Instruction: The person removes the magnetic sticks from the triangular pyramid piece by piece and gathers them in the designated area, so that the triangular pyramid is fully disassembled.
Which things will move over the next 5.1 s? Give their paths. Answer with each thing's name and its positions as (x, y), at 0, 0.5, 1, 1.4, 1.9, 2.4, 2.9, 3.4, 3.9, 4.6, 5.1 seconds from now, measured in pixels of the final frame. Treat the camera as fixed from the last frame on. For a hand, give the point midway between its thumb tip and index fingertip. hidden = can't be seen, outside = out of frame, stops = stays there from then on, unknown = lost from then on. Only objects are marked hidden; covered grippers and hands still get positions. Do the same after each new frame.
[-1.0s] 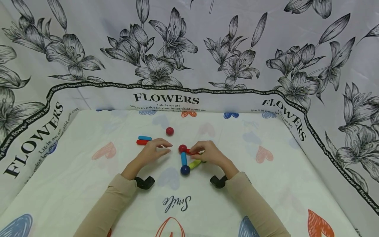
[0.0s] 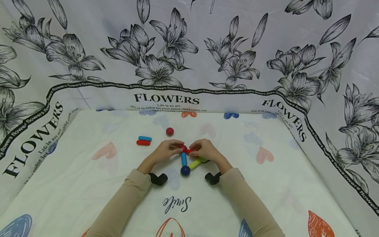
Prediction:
red magnetic ball: (184, 149) (184, 149) (184, 149) (183, 149) (183, 150) (183, 150) (182, 148) (182, 148) (181, 148) (174, 143) (164, 134)
left hand: (179, 147) (180, 147) (179, 148) (179, 148) (178, 149) (178, 148) (177, 148) (177, 148) (176, 148) (168, 142) (160, 133)
right hand: (185, 152) (184, 152) (184, 153) (185, 151) (186, 149) (183, 150) (179, 156) stops

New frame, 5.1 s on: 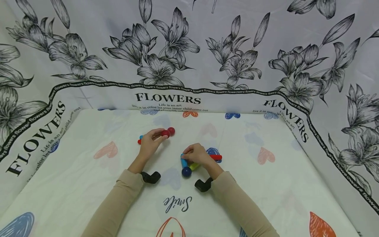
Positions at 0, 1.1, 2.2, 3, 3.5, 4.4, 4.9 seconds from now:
left hand: (161, 133) (157, 126) (158, 128) (165, 137) (175, 151) (182, 163) (179, 166)
right hand: (178, 156) (178, 156) (178, 157) (179, 156) (180, 162) (180, 172) (180, 172)

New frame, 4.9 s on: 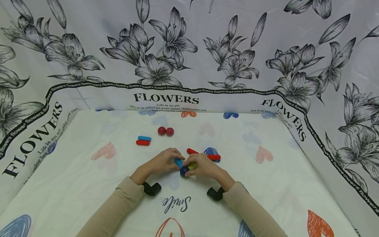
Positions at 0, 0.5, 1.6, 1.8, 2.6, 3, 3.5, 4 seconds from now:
light blue magnetic stick: (179, 163) (176, 164) (167, 161) (165, 160) (151, 151) (145, 149) (142, 148) (141, 147)
green magnetic ball with green and red sticks: (194, 165) (203, 155) stops
left hand: (178, 166) (176, 168) (168, 165) (165, 163) (150, 154) (144, 151) (140, 150) (140, 148)

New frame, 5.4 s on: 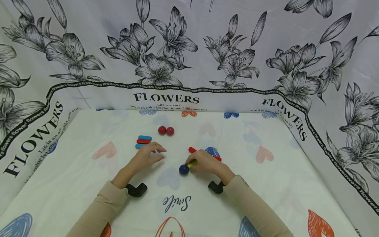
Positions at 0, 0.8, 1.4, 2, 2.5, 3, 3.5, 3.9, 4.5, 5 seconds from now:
dark blue magnetic ball: (184, 170) (179, 166) (179, 166) (177, 165) (171, 156) (166, 149) (160, 142) (155, 134) (152, 129) (153, 130)
green magnetic ball with green and red sticks: (193, 163) (187, 164) (195, 166) (195, 167) (187, 167) (197, 167) (197, 167) (201, 163) (201, 164) (197, 165)
left hand: (160, 156) (176, 169) (176, 169) (174, 167) (169, 158) (162, 150) (156, 143) (152, 134) (148, 129) (148, 129)
right hand: (183, 168) (179, 167) (180, 167) (179, 167) (179, 169) (181, 164) (190, 159) (197, 162) (197, 165) (193, 166)

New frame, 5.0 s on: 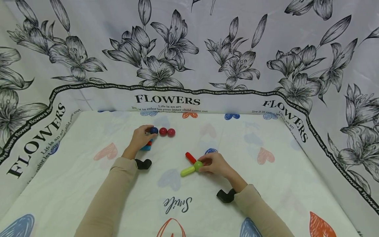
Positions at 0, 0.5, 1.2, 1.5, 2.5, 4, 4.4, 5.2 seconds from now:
red magnetic stick: (191, 157) (183, 159) (181, 160) (181, 160) (180, 160) (180, 161) (179, 161) (175, 161)
green magnetic ball with green and red sticks: (198, 166) (192, 168) (190, 167) stops
left hand: (149, 131) (149, 131) (149, 131) (147, 130) (163, 145) (179, 164) (178, 164) (174, 165)
right hand: (194, 167) (187, 168) stops

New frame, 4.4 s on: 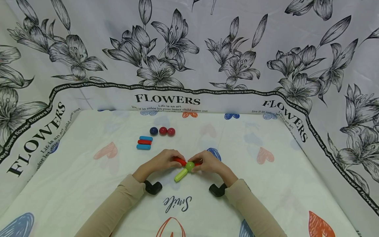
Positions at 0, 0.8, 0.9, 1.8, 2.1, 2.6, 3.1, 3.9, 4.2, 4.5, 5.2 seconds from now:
red magnetic stick: (180, 161) (176, 161) (173, 160) (157, 153) (152, 151) (146, 150) (143, 150) stops
left hand: (179, 164) (175, 165) (173, 165) (156, 156) (150, 153) (143, 152) (141, 152) (140, 152) (140, 153) (146, 153) (162, 161)

